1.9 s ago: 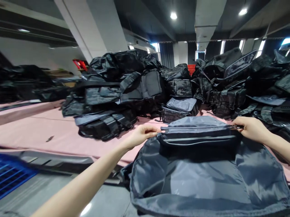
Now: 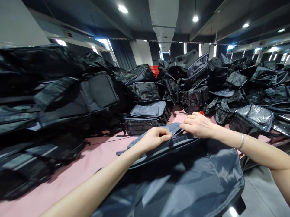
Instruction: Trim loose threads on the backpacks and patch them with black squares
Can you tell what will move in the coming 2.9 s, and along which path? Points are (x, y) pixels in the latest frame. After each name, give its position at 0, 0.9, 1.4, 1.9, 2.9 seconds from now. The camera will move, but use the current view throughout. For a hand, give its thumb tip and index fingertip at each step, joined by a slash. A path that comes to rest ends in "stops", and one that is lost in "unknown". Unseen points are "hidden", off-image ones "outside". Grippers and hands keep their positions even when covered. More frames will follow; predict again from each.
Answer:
camouflage backpack with gray lining: (177, 172) (176, 174) (175, 171) (177, 170) (170, 179)
black thread snips with red ribbon: (187, 128) (179, 134) (191, 127) stops
left hand: (172, 137)/(169, 143) (172, 139)/(172, 142) (173, 137)/(175, 137) (179, 138)/(177, 141) (141, 155)/(141, 151)
right hand: (182, 130)/(184, 128) (181, 136)/(182, 132) (192, 130)/(190, 125) (190, 131)/(189, 127) (189, 130)/(187, 127)

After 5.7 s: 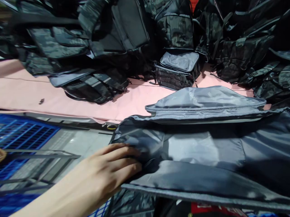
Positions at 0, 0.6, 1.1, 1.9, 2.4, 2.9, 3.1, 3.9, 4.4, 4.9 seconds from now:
camouflage backpack with gray lining: (199, 154) hidden hidden (195, 139) (192, 138) (192, 137) (193, 137) (196, 135) (199, 135) (200, 135)
black thread snips with red ribbon: hidden hidden hidden (229, 129) (211, 121) (212, 119) (210, 120) (222, 112) (220, 110) (219, 115)

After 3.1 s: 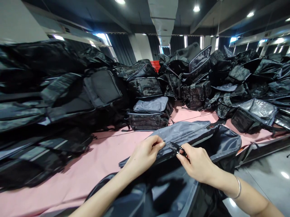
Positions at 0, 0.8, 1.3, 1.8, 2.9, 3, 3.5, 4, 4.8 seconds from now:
camouflage backpack with gray lining: (169, 172) (171, 168) (173, 167) (175, 167) (171, 160) (167, 154) (164, 148) (163, 145) (166, 147)
black thread snips with red ribbon: (180, 149) (186, 141) (186, 139) (185, 143) (189, 168) (190, 180) (204, 147) (198, 122) (206, 136)
left hand: (165, 143)/(161, 149) (166, 139)/(167, 141) (171, 139)/(175, 135) (172, 138)/(173, 138) (144, 132)/(144, 131) (139, 121)/(138, 119) (150, 129)/(148, 126) (153, 133)/(149, 130) (157, 160)/(161, 153)
right hand: (180, 156)/(181, 155) (185, 144)/(185, 147) (186, 142)/(185, 144) (187, 149)/(189, 149) (192, 180)/(194, 176) (196, 195)/(197, 186) (203, 141)/(199, 143) (198, 122)/(195, 122) (201, 140)/(204, 142)

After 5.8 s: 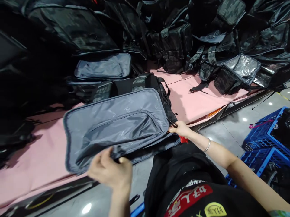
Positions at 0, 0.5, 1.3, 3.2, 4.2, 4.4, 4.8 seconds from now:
camouflage backpack with gray lining: (122, 124) (114, 128) (113, 128) (117, 127) stops
black thread snips with red ribbon: (174, 124) (168, 133) (169, 133) (188, 135) (183, 151) stops
right hand: (168, 131)/(169, 131) (162, 141)/(164, 142) (163, 141)/(166, 141) (184, 138)/(186, 135) (182, 149)/(184, 155) stops

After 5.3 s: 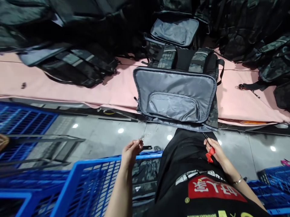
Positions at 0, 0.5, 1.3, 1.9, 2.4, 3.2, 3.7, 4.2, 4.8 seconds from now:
camouflage backpack with gray lining: (178, 90) (178, 91) (190, 92) (194, 93) stops
black thread snips with red ribbon: (207, 140) (210, 131) (206, 124) (211, 127) (208, 134) stops
left hand: (141, 141)/(140, 143) (159, 123)/(159, 122) (186, 123)/(184, 126) (195, 122)/(192, 124) (195, 124)/(192, 128) (197, 125)/(193, 128) stops
right hand: (209, 139)/(205, 144) (206, 132)/(204, 129) (200, 124)/(202, 129) (208, 126)/(205, 127) (205, 135)/(206, 133) stops

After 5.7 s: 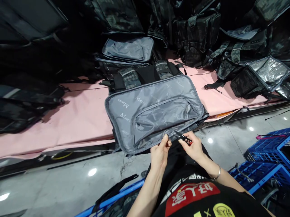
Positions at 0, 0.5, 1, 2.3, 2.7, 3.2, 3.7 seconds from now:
black thread snips with red ribbon: (185, 139) (183, 136) (184, 137) (183, 139) (181, 140) (176, 146) (161, 149)
left hand: (169, 136)/(166, 139) (168, 136)/(165, 139) (173, 141)/(172, 141) (164, 133)/(165, 135) (133, 143)/(133, 143) (155, 145)/(155, 146) (151, 147)/(152, 151)
right hand: (181, 141)/(183, 139) (180, 139)/(183, 138) (180, 140)/(183, 138) (180, 140)/(180, 139) (179, 141)/(178, 139) (171, 151)/(173, 147) (162, 146)/(156, 143)

